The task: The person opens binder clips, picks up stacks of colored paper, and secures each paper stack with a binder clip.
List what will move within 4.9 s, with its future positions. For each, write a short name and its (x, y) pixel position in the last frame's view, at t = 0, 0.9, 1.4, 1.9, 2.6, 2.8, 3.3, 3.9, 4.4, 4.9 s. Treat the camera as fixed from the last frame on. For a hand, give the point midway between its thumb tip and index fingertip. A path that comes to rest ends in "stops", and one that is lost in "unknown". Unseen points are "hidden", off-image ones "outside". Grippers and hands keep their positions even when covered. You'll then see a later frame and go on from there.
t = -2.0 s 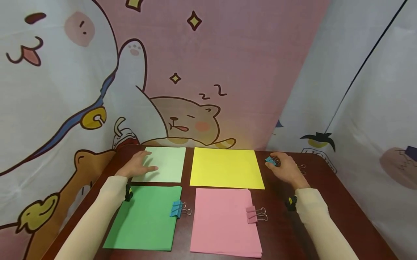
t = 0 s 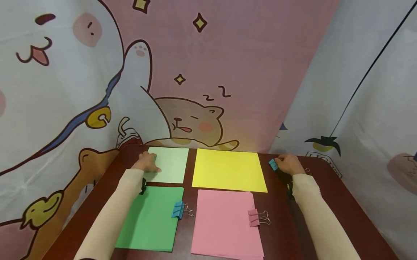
pale green paper stack: (164, 165) (164, 165) (163, 165) (163, 164) (164, 161) (165, 160) (168, 157) (178, 151) (184, 154) (192, 155)
small blue binder clip: (273, 165) (271, 166) (274, 166) (274, 163) (271, 159) (269, 160) (266, 160) (260, 157) (256, 156) (254, 157)
left hand: (162, 164) (154, 164) (155, 165) (154, 165) (152, 159) (152, 158) (154, 154) (163, 150) (170, 153) (177, 154)
right hand: (283, 160) (282, 163) (284, 165) (286, 164) (282, 161) (280, 162) (276, 162) (271, 158) (266, 157) (264, 157)

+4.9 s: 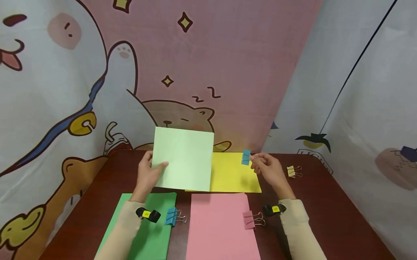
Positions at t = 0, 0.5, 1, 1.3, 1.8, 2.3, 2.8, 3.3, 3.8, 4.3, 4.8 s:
pale green paper stack: (183, 159) (189, 160) (193, 161) (195, 162) (198, 164) (199, 164) (199, 164) (190, 163) (179, 156) (168, 155) (160, 158)
small blue binder clip: (246, 157) (237, 160) (234, 161) (233, 161) (230, 163) (227, 164) (226, 163) (217, 162) (205, 156) (193, 155) (183, 156)
left hand: (167, 158) (173, 158) (177, 160) (179, 160) (182, 162) (184, 163) (183, 163) (174, 160) (163, 153) (154, 152) (145, 155)
right hand: (256, 157) (248, 161) (245, 162) (245, 163) (241, 165) (238, 165) (236, 165) (227, 163) (215, 157) (202, 155) (192, 157)

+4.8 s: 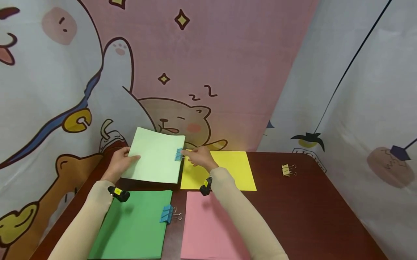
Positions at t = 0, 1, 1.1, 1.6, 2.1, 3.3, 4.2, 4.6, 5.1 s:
pale green paper stack: (156, 156) (148, 165) (147, 166) stops
small blue binder clip: (179, 155) (169, 163) stops
left hand: (141, 153) (132, 164) (132, 164) (132, 168) (131, 172) (155, 151) (185, 149) (191, 148) (197, 153)
right hand: (189, 155) (179, 164) (179, 164) (177, 164) (177, 164) (204, 145) (249, 148) (265, 152) (285, 155)

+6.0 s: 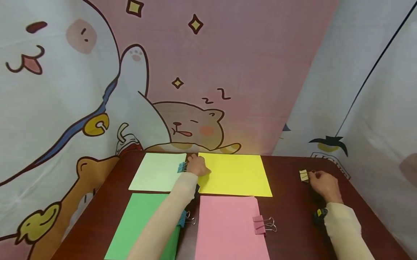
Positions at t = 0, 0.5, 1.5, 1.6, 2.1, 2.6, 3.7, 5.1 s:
yellow paper stack: (232, 174) (232, 174) (232, 173) (232, 173) (232, 172) (232, 170) (228, 163) (227, 165)
yellow binder clip: (304, 176) (303, 175) (299, 177) (299, 175) (297, 173) (294, 170) (287, 162) (269, 164)
left hand: (211, 169) (210, 168) (210, 167) (211, 168) (210, 165) (211, 159) (202, 152) (202, 156)
right hand: (321, 174) (319, 172) (314, 171) (314, 172) (310, 173) (307, 170) (300, 163) (281, 163)

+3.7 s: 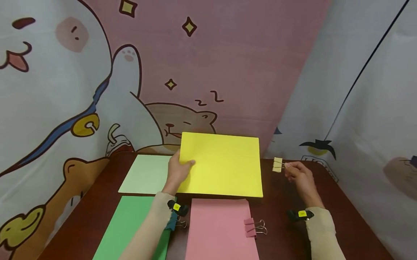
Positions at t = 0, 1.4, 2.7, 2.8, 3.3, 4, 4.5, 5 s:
yellow paper stack: (220, 165) (219, 167) (217, 166) (218, 166) (219, 169) (221, 174) stops
yellow binder clip: (278, 165) (260, 166) (254, 162) (254, 162) (253, 165) (252, 169) stops
left hand: (194, 154) (194, 157) (190, 156) (190, 156) (192, 158) (197, 167) (197, 173) (197, 174)
right hand: (291, 166) (273, 165) (265, 161) (264, 161) (264, 163) (264, 167) stops

